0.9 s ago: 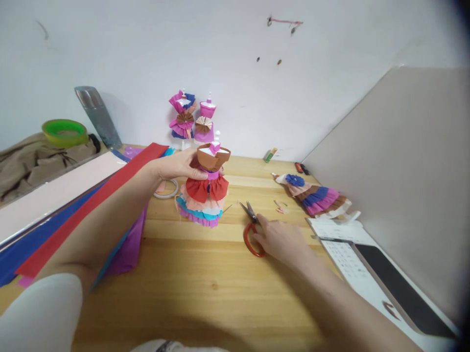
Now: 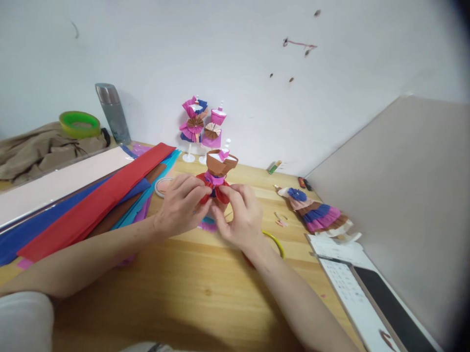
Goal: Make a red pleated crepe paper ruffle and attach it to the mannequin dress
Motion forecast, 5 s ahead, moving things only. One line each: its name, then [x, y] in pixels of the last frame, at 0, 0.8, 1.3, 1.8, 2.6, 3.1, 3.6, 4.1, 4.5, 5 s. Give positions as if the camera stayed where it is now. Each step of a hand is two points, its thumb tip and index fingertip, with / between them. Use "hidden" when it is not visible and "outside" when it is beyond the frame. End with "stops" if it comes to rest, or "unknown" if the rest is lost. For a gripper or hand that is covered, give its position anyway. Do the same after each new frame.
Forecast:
left hand: [209, 197]/[213, 196] [211, 191]/[214, 192] [211, 191]/[215, 192] [210, 190]/[216, 188] [201, 192]/[208, 193] [213, 181]/[218, 175] [220, 179]/[216, 174] [222, 178]/[217, 178] stops
right hand: [218, 202]/[216, 190] [222, 191]/[221, 193] [220, 191]/[219, 193] [220, 190]/[220, 193] [217, 197]/[211, 188] [217, 197]/[211, 187] [220, 198]/[211, 186] [216, 209]/[209, 210] [212, 211]/[206, 206] [218, 221]/[217, 227]

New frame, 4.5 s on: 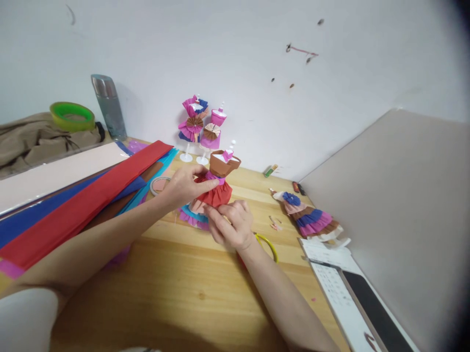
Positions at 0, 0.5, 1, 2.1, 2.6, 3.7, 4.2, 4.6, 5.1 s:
left hand: [221, 181]/[215, 180] [221, 182]/[216, 182] [219, 176]/[217, 173] [210, 180]/[212, 179] [214, 180]/[212, 179] [216, 183]/[209, 178] [217, 183]/[209, 180] [216, 184]/[206, 182] [217, 185]/[201, 189]
right hand: [210, 213]/[204, 208] [216, 224]/[214, 230] [232, 197]/[227, 209] [217, 198]/[216, 197] [218, 199]/[213, 200] [216, 210]/[211, 211] [209, 218]/[205, 214] [209, 207]/[202, 200] [212, 219]/[206, 219]

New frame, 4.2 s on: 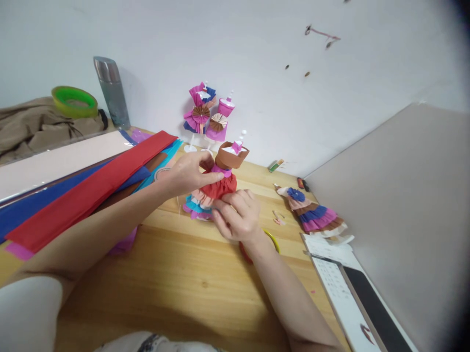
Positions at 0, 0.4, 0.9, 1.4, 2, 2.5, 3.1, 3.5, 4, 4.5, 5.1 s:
mannequin with ruffled paper dress and brown bodice: [218, 183] [217, 179] [219, 185] [219, 186] [221, 188] [225, 191] [224, 191] [235, 190] [239, 188] stops
left hand: [224, 175]/[215, 171] [223, 176]/[212, 173] [224, 177]/[207, 180] [224, 176]/[209, 179] [219, 169]/[207, 186] [215, 184]/[209, 190] [221, 186]/[229, 171] [230, 198]/[234, 180] [235, 197]/[236, 175] [234, 183]/[235, 182] [236, 180]/[236, 179]
right hand: [215, 210]/[211, 206] [216, 199]/[209, 191] [218, 210]/[213, 211] [236, 193]/[230, 188] [233, 190]/[229, 188] [239, 182]/[238, 190] [235, 187]/[236, 190] [240, 180]/[238, 179] [254, 178]/[242, 174] [256, 177]/[243, 170] [261, 175]/[242, 175]

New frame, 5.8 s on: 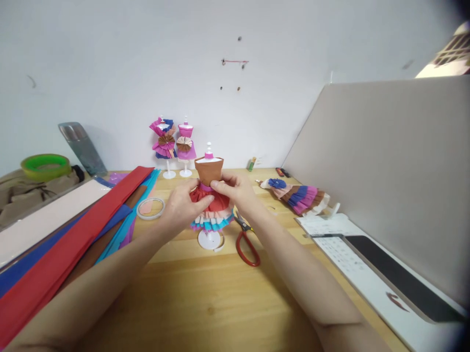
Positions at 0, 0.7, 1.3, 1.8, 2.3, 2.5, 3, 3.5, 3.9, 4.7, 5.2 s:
mannequin with ruffled paper dress and brown bodice: [211, 198] [211, 202] [212, 202] [212, 202] [213, 202] [212, 202] [211, 201] [208, 209] [206, 209] [202, 216] [198, 206]
left hand: [210, 195]/[208, 190] [211, 199]/[208, 195] [209, 196]/[213, 194] [210, 197]/[211, 195] [209, 198]/[209, 198] [209, 198]/[211, 196] [208, 193]/[212, 189] [213, 195]/[213, 191] [210, 194]/[211, 193] [213, 204]/[213, 193] [209, 198]/[208, 188]
right hand: [208, 184]/[204, 182] [206, 194]/[203, 185] [203, 192]/[203, 183] [203, 191]/[206, 188] [202, 193]/[204, 188] [204, 191]/[203, 186] [215, 197]/[210, 190] [217, 201]/[208, 198] [211, 197]/[207, 197] [206, 203]/[204, 202] [203, 196]/[198, 192]

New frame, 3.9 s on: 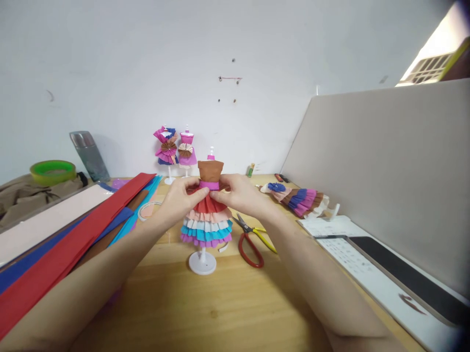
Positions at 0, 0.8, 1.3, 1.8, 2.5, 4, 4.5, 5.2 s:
mannequin with ruffled paper dress and brown bodice: [208, 205] [204, 210] [200, 202] [197, 203] [195, 204] [194, 203] [195, 205] [191, 205]
left hand: [211, 189]/[212, 190] [215, 196]/[214, 189] [210, 191]/[209, 185] [202, 191]/[202, 186] [197, 197]/[202, 187] [179, 205]/[192, 196] [184, 197]/[193, 191] [156, 145]/[167, 168]
right hand: [212, 193]/[209, 195] [208, 197]/[205, 198] [204, 192]/[199, 189] [204, 192]/[202, 192] [204, 191]/[199, 196] [206, 197]/[198, 197] [210, 194]/[206, 192] [206, 199]/[198, 185]

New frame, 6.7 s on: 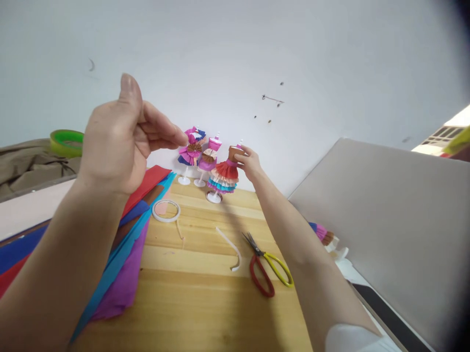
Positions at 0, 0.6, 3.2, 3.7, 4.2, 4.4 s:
mannequin with ruffled paper dress and brown bodice: [226, 171] [234, 166] [230, 218] stops
folded red crepe paper: [145, 186] [145, 186] [145, 186] [122, 202] [105, 211] [100, 214]
right hand: [234, 156]/[238, 146] [240, 151]/[245, 140] [254, 260]/[244, 254] [250, 262]/[253, 277] [251, 265]/[254, 280] [247, 268]/[250, 278]

